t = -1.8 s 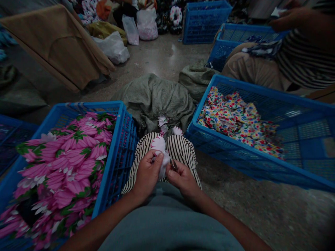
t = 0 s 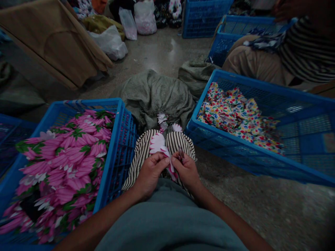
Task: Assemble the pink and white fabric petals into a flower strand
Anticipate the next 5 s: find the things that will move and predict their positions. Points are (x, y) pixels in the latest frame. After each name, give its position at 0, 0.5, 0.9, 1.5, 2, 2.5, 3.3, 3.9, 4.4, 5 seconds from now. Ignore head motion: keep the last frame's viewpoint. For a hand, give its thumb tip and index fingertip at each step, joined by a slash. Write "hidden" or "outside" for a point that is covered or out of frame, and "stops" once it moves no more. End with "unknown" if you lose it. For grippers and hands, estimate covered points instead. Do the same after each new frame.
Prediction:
pink and white fabric flower piece: (170, 163) (171, 163) (169, 160) (164, 159) (162, 159) hidden hidden hidden hidden hidden
pink and white fabric flower piece: (157, 143) (157, 143) (157, 143) (157, 143) (157, 143) (157, 143) (152, 156) (150, 154) (153, 157) (152, 172)
small metal thread snips: (181, 154) (178, 154) (180, 151) (180, 155) (182, 155) (184, 155) (188, 154) (187, 155) (167, 153) (169, 154)
left hand: (169, 160)/(169, 163) (171, 159)/(170, 164) (167, 154)/(171, 154) (155, 145)/(162, 146) (156, 147)/(166, 147) (65, 140)/(44, 133) (140, 167)/(149, 162) (151, 162)/(153, 165) (154, 161)/(155, 166) (156, 158)/(156, 158)
right hand: (171, 158)/(173, 162) (169, 159)/(171, 159) (171, 154)/(172, 154) (176, 155)/(174, 160) (168, 159)/(170, 166) (181, 156)/(182, 165) (183, 156)/(183, 162) (183, 157)/(182, 163) (159, 156)/(160, 159) (162, 160)/(166, 162)

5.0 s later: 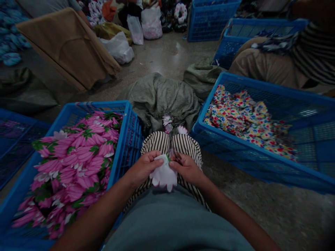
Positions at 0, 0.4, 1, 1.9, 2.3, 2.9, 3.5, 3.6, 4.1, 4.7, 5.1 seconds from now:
pink and white fabric flower piece: (164, 174) (170, 176) (173, 172) (175, 171) (179, 170) (180, 175) (179, 169) (177, 169) (176, 171) (176, 172) (178, 160)
small metal thread snips: (176, 156) (176, 161) (177, 161) (190, 154) (182, 160) (184, 160) (190, 160) (193, 157) (191, 156) (189, 156) (187, 156)
left hand: (165, 160)/(164, 160) (171, 164)/(172, 162) (171, 161)/(174, 161) (172, 163)/(173, 162) (172, 162)/(174, 160) (173, 167)/(174, 169) (173, 161)/(171, 159) (172, 158)/(170, 156) (173, 160)/(170, 160) (172, 160)/(170, 159) (174, 172)/(180, 169)
right hand: (170, 162)/(173, 165) (170, 165)/(168, 161) (171, 168)/(172, 161) (183, 154)/(183, 159) (185, 164)/(181, 163) (185, 161)/(182, 167) (181, 160)/(182, 164) (184, 158)/(183, 161) (182, 162)/(177, 169) (182, 162)/(180, 170) (184, 158)/(180, 164)

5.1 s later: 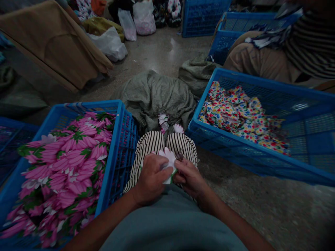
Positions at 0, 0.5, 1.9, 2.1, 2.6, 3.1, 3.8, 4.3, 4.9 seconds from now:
pink and white fabric flower piece: (167, 165) (170, 164) (159, 160) (158, 159) (160, 160) (166, 163) (167, 169) (166, 166) (170, 174)
small metal thread snips: (181, 156) (186, 150) (176, 162) (176, 164) (175, 162) (188, 145) (178, 155) (193, 149) (179, 159)
left hand: (168, 174)/(173, 171) (162, 156)/(166, 156) (164, 155)/(165, 149) (163, 155)/(163, 148) (166, 157)/(166, 148) (170, 169)/(169, 164) (168, 174)/(169, 171) (168, 170)/(168, 172) (167, 162)/(165, 172)
right hand: (177, 159)/(174, 166) (177, 157)/(176, 157) (178, 166)/(174, 166) (179, 167)/(175, 169) (177, 166)/(175, 171) (185, 149)/(177, 150) (177, 158)/(170, 157) (192, 150)/(184, 157) (169, 163)/(172, 167)

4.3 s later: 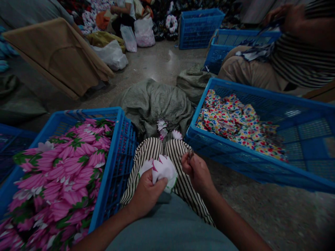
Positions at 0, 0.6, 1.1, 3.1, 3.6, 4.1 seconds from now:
pink and white fabric flower piece: (164, 173) (168, 181) (166, 175) hidden hidden hidden
pink and white fabric flower piece: (146, 167) (146, 167) (146, 167) (146, 167) (163, 179) (138, 186)
small metal thread snips: (190, 155) (177, 166) (173, 167) hidden (186, 158) (183, 162)
left hand: (166, 177)/(166, 179) (165, 168)/(163, 179) (167, 168)/(165, 175) unknown
right hand: (189, 156)/(182, 163) (167, 169)/(170, 174) (165, 177)/(166, 171) (147, 166)/(149, 167) (179, 159)/(180, 164) (171, 163)/(173, 157)

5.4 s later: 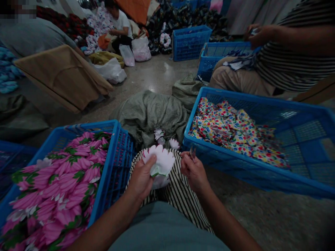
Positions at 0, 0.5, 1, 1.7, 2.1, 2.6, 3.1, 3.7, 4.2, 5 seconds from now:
pink and white fabric flower piece: (159, 165) (156, 166) (154, 167) (155, 170) (155, 169) (154, 166) (151, 168) (153, 168) (156, 178) (161, 187)
small metal thread snips: (193, 152) (190, 156) (176, 167) (175, 170) (177, 166) (184, 162) (185, 164) (174, 171) (171, 166) (169, 180)
left hand: (159, 154)/(158, 147) (159, 159)/(156, 150) (152, 161)/(148, 148) (155, 163)/(153, 151) (156, 164)/(157, 155) (156, 163)/(156, 152) (155, 164)/(157, 158) (153, 162)/(158, 162) (159, 179)/(160, 163) (156, 180)/(162, 180)
right hand: (185, 154)/(183, 155) (180, 158)/(180, 164) (179, 167)/(170, 173) (179, 170)/(172, 177) (177, 170)/(172, 177) (181, 164)/(173, 163) (169, 167)/(172, 166) (165, 168)/(165, 174) (163, 170)/(166, 176) (172, 178)/(167, 190)

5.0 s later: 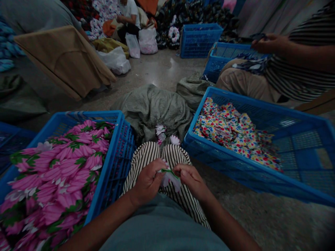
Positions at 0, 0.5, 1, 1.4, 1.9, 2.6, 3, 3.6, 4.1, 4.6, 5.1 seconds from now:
pink and white fabric flower piece: (170, 178) (169, 177) (170, 180) (169, 178) (163, 185) (164, 193) (166, 192) (164, 191) (163, 186) (164, 178) (166, 171)
small metal thread snips: (177, 172) (181, 175) (176, 179) (187, 166) (186, 164) (174, 173) (177, 175) (198, 162) (202, 155) (181, 159) (184, 165)
left hand: (163, 171)/(170, 172) (162, 177)/(170, 176) (162, 182)/(173, 180) (162, 178)/(169, 177) (168, 168)/(169, 172) (170, 175)/(169, 179) (170, 172)/(169, 176) (169, 172)/(169, 172) (167, 169)/(167, 171) (162, 162)/(163, 163) (157, 157)/(158, 158)
right hand: (181, 170)/(174, 182) (183, 171)/(175, 183) (179, 177)/(179, 191) (189, 164)/(181, 177) (176, 167)/(178, 170) (177, 177)/(172, 181) (180, 178)/(174, 175) (186, 161)/(187, 168) (193, 154)/(193, 160) (180, 162)/(172, 163) (173, 171)/(168, 165)

